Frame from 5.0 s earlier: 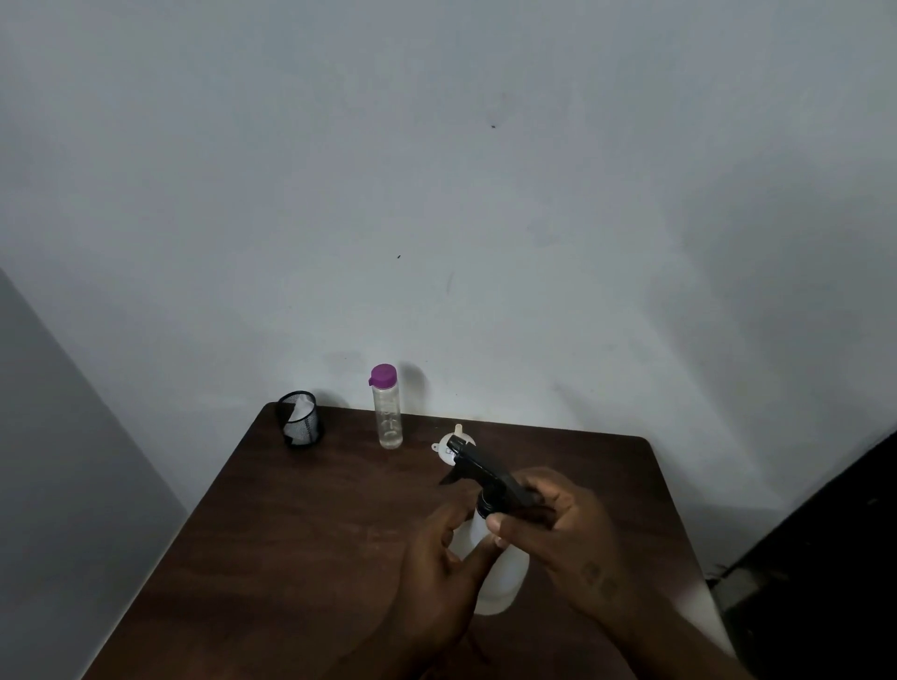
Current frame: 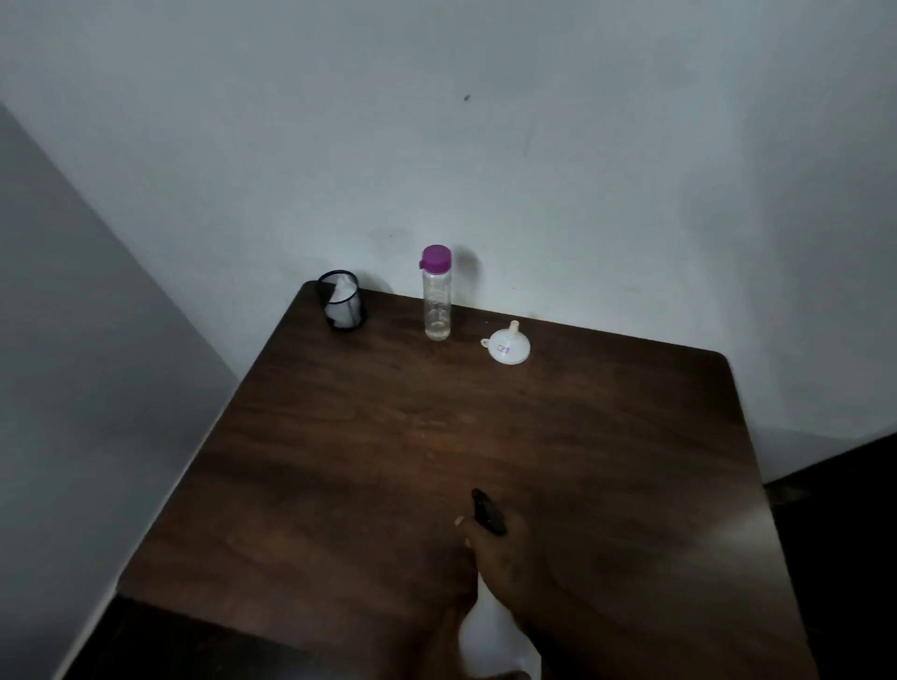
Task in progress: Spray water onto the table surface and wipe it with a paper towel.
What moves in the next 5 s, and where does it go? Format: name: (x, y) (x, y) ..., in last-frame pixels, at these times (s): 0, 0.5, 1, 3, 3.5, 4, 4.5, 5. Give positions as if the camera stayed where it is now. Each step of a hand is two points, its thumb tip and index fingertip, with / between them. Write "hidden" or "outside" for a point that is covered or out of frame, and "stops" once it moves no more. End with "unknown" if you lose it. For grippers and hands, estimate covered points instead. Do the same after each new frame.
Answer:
white spray bottle with black nozzle: hidden hidden hidden (609, 483) (609, 411) (606, 356) (583, 341) (582, 341)

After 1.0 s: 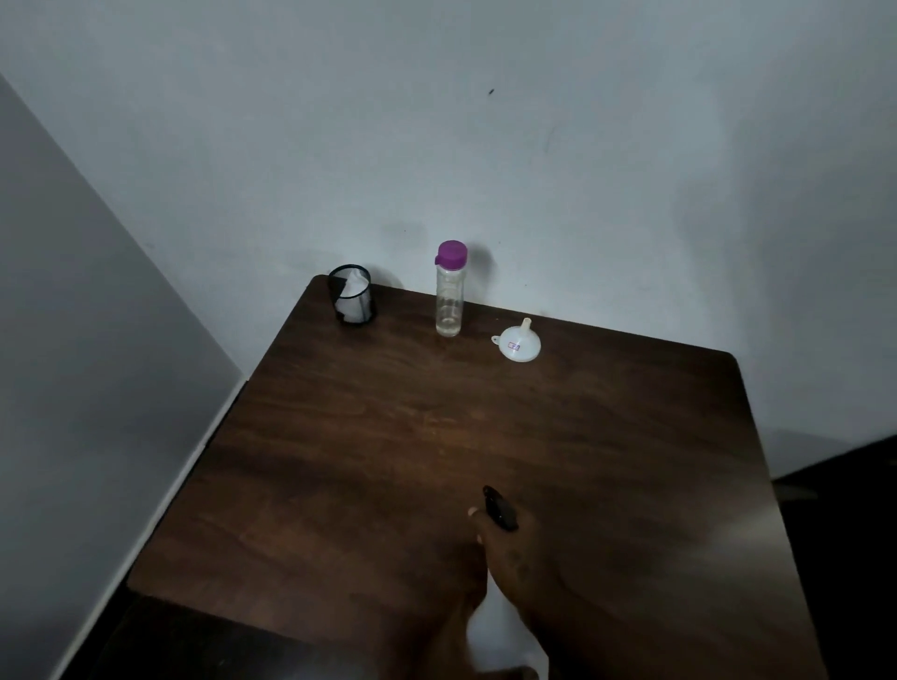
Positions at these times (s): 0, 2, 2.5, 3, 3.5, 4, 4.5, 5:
white spray bottle with black nozzle: hidden (627, 481) (626, 410) (619, 354) (594, 339) stops

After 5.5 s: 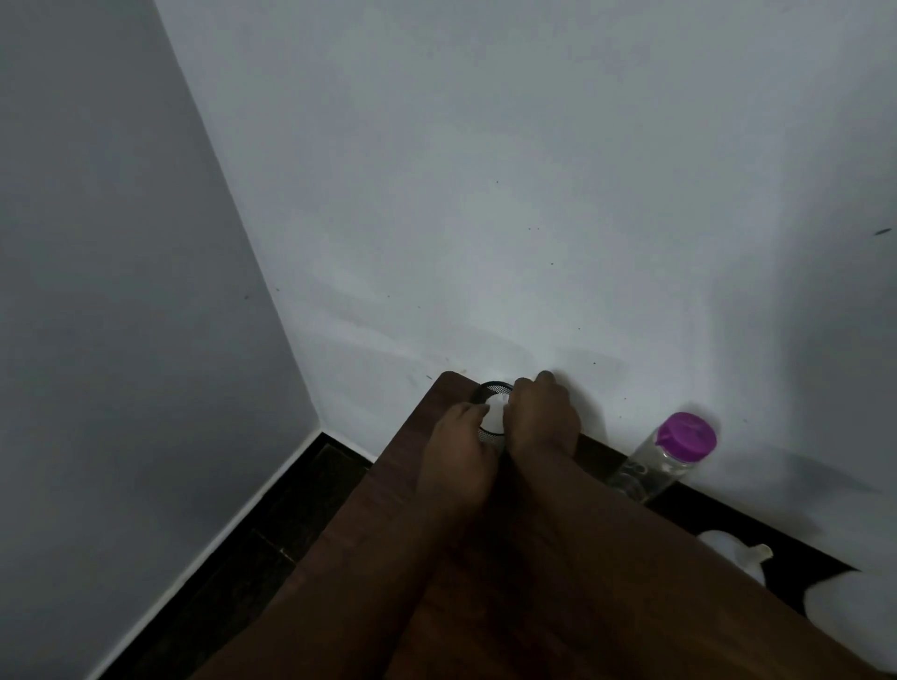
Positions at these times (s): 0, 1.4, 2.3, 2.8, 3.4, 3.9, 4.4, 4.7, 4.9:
white paper towel: (495, 415) outside outside outside (574, 647) outside (608, 627) (530, 613) (508, 631)
left hand: (496, 433)/(493, 411) outside outside outside outside/(567, 679) outside outside/(609, 635) outside/(529, 624) outside/(505, 647)
right hand: (519, 400)/(519, 398) outside outside outside outside/(611, 675) outside outside/(638, 645) outside/(554, 639) outside/(535, 653)

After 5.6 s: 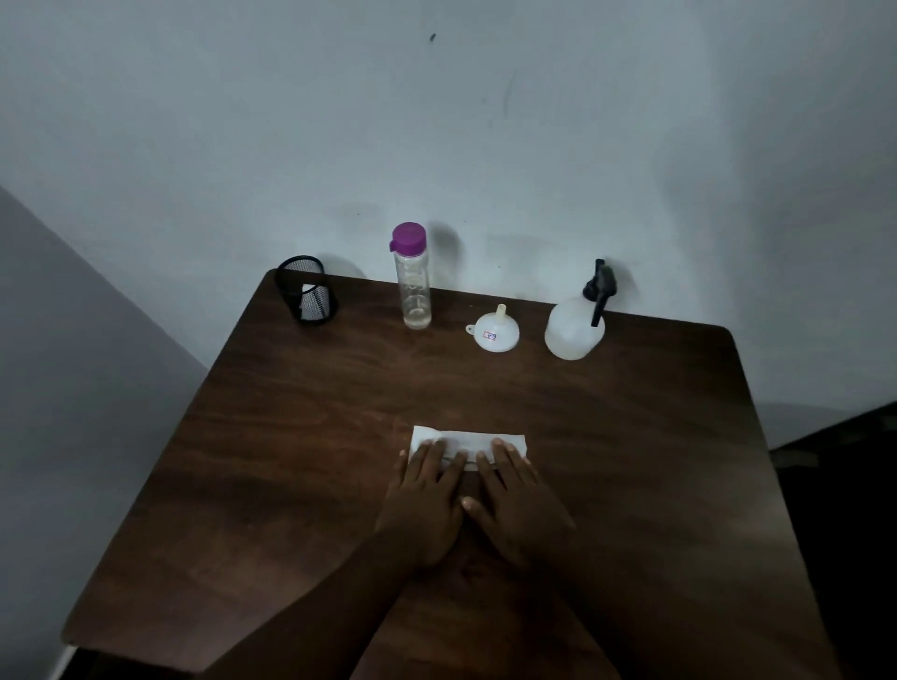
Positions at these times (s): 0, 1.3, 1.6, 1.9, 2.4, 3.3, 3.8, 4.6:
white paper towel: (469, 446) (428, 515) (499, 510) (530, 482) (465, 440) (519, 397) (586, 408) (528, 417)
left hand: (468, 496)/(464, 445) (429, 594)/(421, 536) (497, 590)/(490, 535) (525, 544)/(522, 499) (461, 492)/(458, 448) (516, 434)/(514, 398) (577, 445)/(579, 412) (525, 462)/(518, 418)
right hand: (469, 497)/(480, 446) (434, 587)/(446, 534) (506, 577)/(520, 540) (532, 530)/(545, 479) (464, 481)/(478, 444) (518, 431)/(533, 399) (589, 436)/(595, 416) (533, 459)/(538, 429)

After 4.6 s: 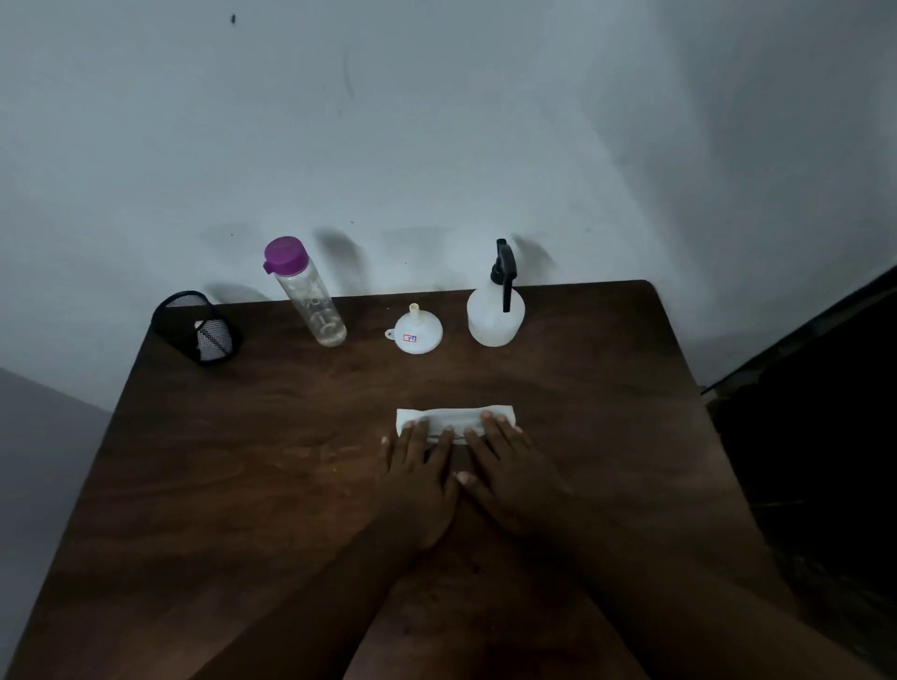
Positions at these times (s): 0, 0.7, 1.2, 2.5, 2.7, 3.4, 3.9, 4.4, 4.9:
white paper towel: (455, 422) (554, 451) (459, 484) (484, 542) (415, 540) (328, 590) (483, 560) (548, 583) (538, 583)
left hand: (458, 472)/(449, 423) (556, 507)/(549, 452) (460, 545)/(456, 495) (481, 628)/(486, 558) (416, 623)/(417, 559) (354, 678)/(340, 615) (495, 658)/(484, 587) (533, 648)/(534, 620) (495, 577)/(493, 576)
right hand: (464, 468)/(472, 429) (552, 502)/(565, 450) (463, 542)/(471, 491) (480, 619)/(496, 556) (414, 616)/(432, 556) (348, 669)/(347, 597) (504, 641)/(503, 575) (587, 620)/(579, 619) (586, 587)/(585, 580)

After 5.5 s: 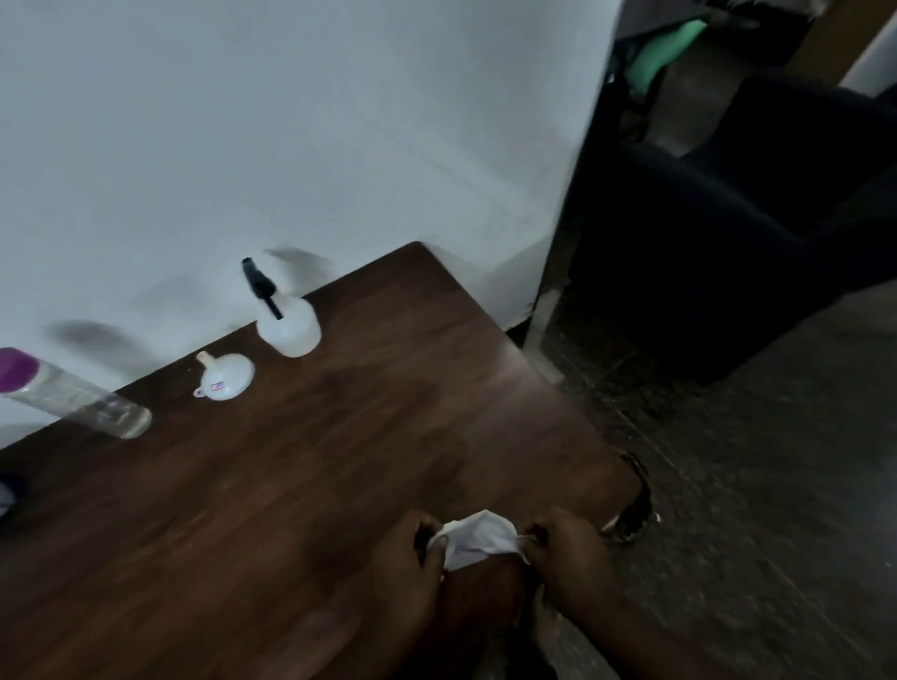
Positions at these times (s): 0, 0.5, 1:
white paper towel: (478, 538) (619, 480) (676, 451)
left hand: (442, 539)/(443, 539) (584, 471)/(589, 470) (652, 427)/(662, 424)
right hand: (522, 543)/(520, 546) (653, 493)/(652, 490) (702, 459)/(701, 456)

